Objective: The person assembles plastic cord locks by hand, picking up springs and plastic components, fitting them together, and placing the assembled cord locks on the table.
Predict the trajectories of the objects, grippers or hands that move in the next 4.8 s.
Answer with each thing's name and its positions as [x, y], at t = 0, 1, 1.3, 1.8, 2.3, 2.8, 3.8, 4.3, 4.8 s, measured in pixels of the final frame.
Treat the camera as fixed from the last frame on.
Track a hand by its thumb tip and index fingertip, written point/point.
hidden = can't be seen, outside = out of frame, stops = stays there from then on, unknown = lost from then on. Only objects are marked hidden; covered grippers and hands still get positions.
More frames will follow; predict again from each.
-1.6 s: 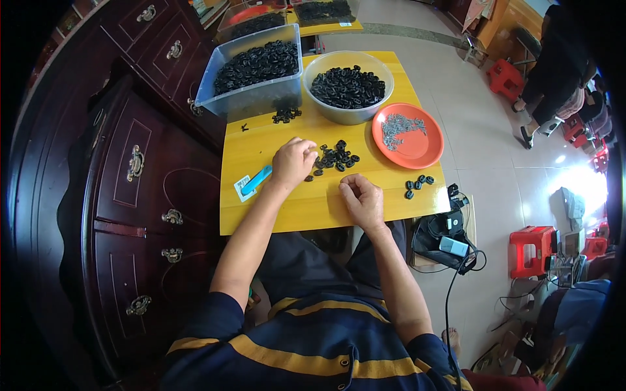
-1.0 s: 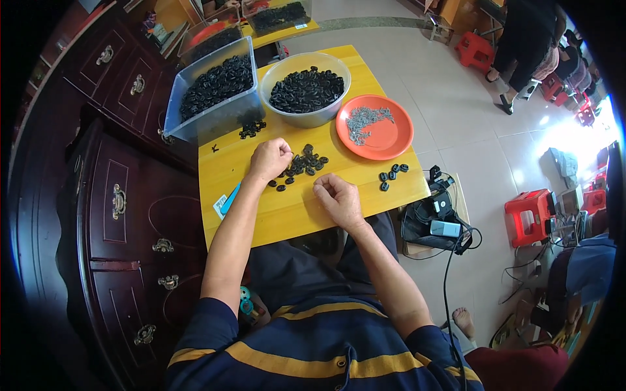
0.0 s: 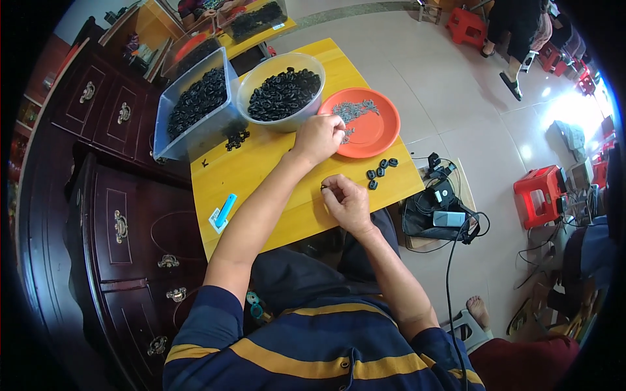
black plastic cord lock body: [324, 186] [327, 183] [323, 182] [309, 191] [310, 191] [311, 189] [312, 189] [312, 191] [311, 196]
small metal spring: hidden [328, 136] [297, 177] [298, 182] [305, 188] hidden hidden hidden hidden
left hand: [341, 132]/[341, 129] [327, 138]/[326, 139] [296, 176]/[295, 177] [299, 188]/[298, 183] [303, 187]/[301, 181] [294, 185]/[294, 174] [298, 186]/[295, 182] [297, 198]/[297, 188] [300, 202]/[299, 191]
right hand: [326, 191]/[328, 185] [329, 187]/[330, 183] [324, 184]/[324, 180] [311, 190]/[312, 187] [311, 191]/[312, 188] [314, 189]/[314, 186] [314, 189]/[315, 184] [314, 191]/[313, 188] [314, 197]/[312, 192]

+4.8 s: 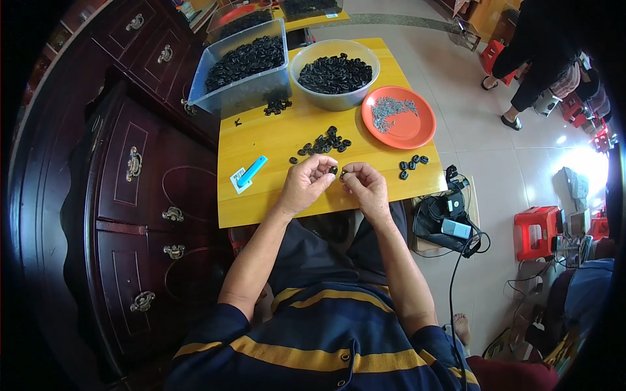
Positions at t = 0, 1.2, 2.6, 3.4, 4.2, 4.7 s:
black plastic cord lock body: [343, 174] [337, 173] [343, 169] [379, 171] [396, 170] [396, 170]
black plastic cord lock plunger: [334, 170] [335, 172] [342, 168] [378, 170] [396, 170] [396, 170]
left hand: [333, 177]/[334, 166] [338, 180]/[341, 160] [344, 172]/[347, 162] [376, 171]/[381, 156] [322, 156]/[324, 149] [329, 155]/[328, 150]
right hand: [346, 175]/[345, 171] [344, 170]/[337, 172] [353, 166]/[346, 170] [386, 174]/[384, 175] [337, 169]/[337, 172] [337, 170]/[337, 171]

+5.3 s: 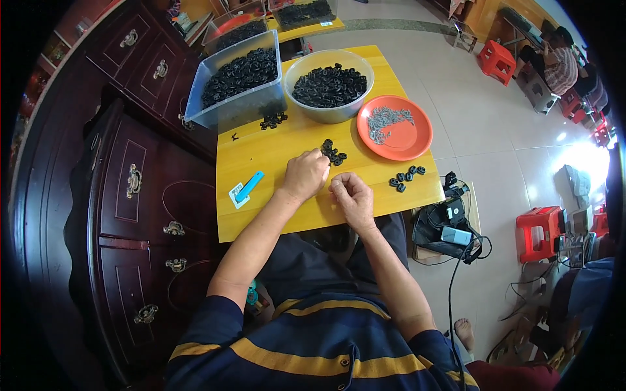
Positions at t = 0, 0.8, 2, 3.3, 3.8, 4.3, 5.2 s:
black plastic cord lock body: hidden [353, 178] [343, 184] [349, 183] [348, 181] [351, 185] [346, 189]
small metal spring: hidden hidden hidden [355, 176] [339, 174] [335, 179] [338, 185]
left hand: [326, 167]/[323, 166] [358, 161]/[358, 160] [389, 132]/[388, 128] [334, 175]/[339, 173] [335, 174]/[340, 174] [333, 182]/[333, 172] [337, 186]/[336, 172]
right hand: [334, 182]/[334, 184] [357, 178]/[356, 174] [345, 188]/[347, 185] [352, 181]/[353, 181] [351, 180]/[352, 179] [353, 185]/[354, 181] [349, 190]/[349, 187]

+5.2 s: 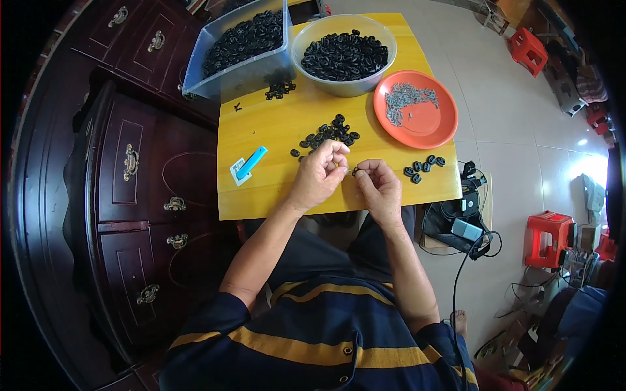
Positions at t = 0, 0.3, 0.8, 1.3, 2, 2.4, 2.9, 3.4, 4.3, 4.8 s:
black plastic cord lock body: [355, 172] [355, 172] [356, 171] [359, 168] [349, 157] [361, 157] [347, 167] [334, 174] [337, 174] [341, 178]
black plastic cord lock plunger: hidden hidden hidden hidden hidden hidden [320, 164] [327, 171] [334, 173] [341, 175]
left hand: [346, 168]/[346, 153] [346, 170]/[347, 155] [347, 171]/[351, 153] [307, 162]/[310, 150] [353, 198]/[355, 192] [364, 204]/[366, 198] [320, 168]/[319, 159] [325, 176]/[326, 164] [332, 178]/[335, 166] [344, 185]/[346, 161]
right hand: [358, 173]/[359, 169] [358, 173]/[359, 170] [360, 173]/[361, 170] [364, 168]/[364, 163] [357, 156]/[358, 152] [368, 156]/[369, 153] [354, 166]/[355, 160] [340, 174]/[340, 169] [344, 173]/[343, 169] [349, 173]/[344, 173]

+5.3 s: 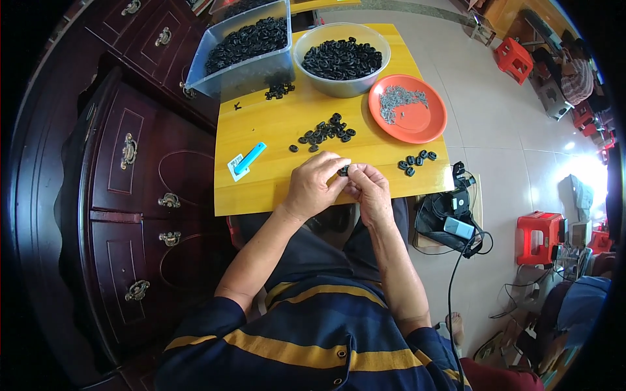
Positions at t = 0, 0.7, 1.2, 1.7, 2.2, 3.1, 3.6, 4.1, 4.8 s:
black plastic cord lock body: [343, 171] [355, 169] [382, 163] [397, 156] stops
black plastic cord lock plunger: [341, 171] [353, 169] [382, 163] hidden hidden hidden hidden hidden hidden
black plastic cord lock body: hidden hidden hidden hidden hidden [348, 149] [362, 160] [348, 164] [347, 166]
left hand: [345, 176]/[347, 161] [355, 174]/[358, 161] [378, 169]/[381, 157] [305, 155]/[305, 145] [324, 150]/[324, 141] [343, 145]/[347, 143] [380, 134]/[379, 127] [398, 117]/[395, 115] [397, 116]/[395, 116]
right hand: [353, 168]/[350, 169] [364, 166]/[360, 169] [392, 170]/[389, 175] [357, 167]/[356, 171] [344, 162]/[345, 166] [352, 154]/[350, 155] [365, 160]/[366, 154] [352, 167]/[351, 161] [351, 169]/[350, 162]

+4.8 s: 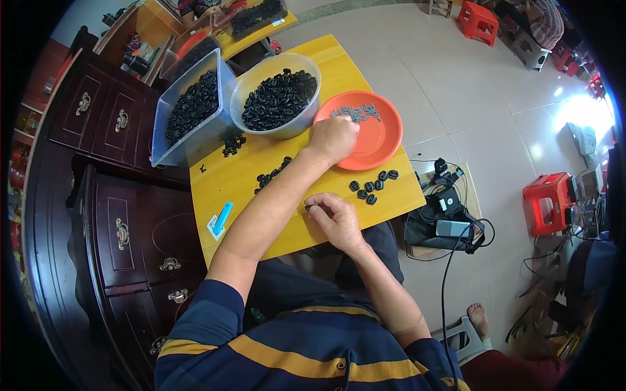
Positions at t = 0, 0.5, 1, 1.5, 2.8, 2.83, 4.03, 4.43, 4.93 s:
black plastic cord lock body: [308, 207] [309, 206] [313, 203] [315, 194] [305, 207] [305, 207] [315, 203] [321, 196] [321, 196]
black plastic cord lock plunger: hidden hidden hidden [299, 181] [299, 181] [299, 181] [299, 181] [301, 185] [299, 195]
small metal spring: hidden hidden [340, 131] [295, 200] [296, 212] [297, 212] hidden hidden hidden
left hand: [352, 137]/[351, 137] [352, 133]/[351, 135] [335, 136]/[334, 134] [291, 198]/[296, 199] [291, 208]/[287, 194] [291, 208]/[288, 194] [290, 199]/[293, 184] [304, 192]/[302, 181] [299, 194]/[303, 187]
right hand: [312, 209]/[310, 202] [313, 208]/[311, 202] [315, 204]/[314, 201] [318, 195]/[317, 192] [307, 207]/[306, 203] [307, 207]/[306, 203] [317, 203]/[316, 197] [324, 196]/[323, 189] [324, 196]/[323, 191]

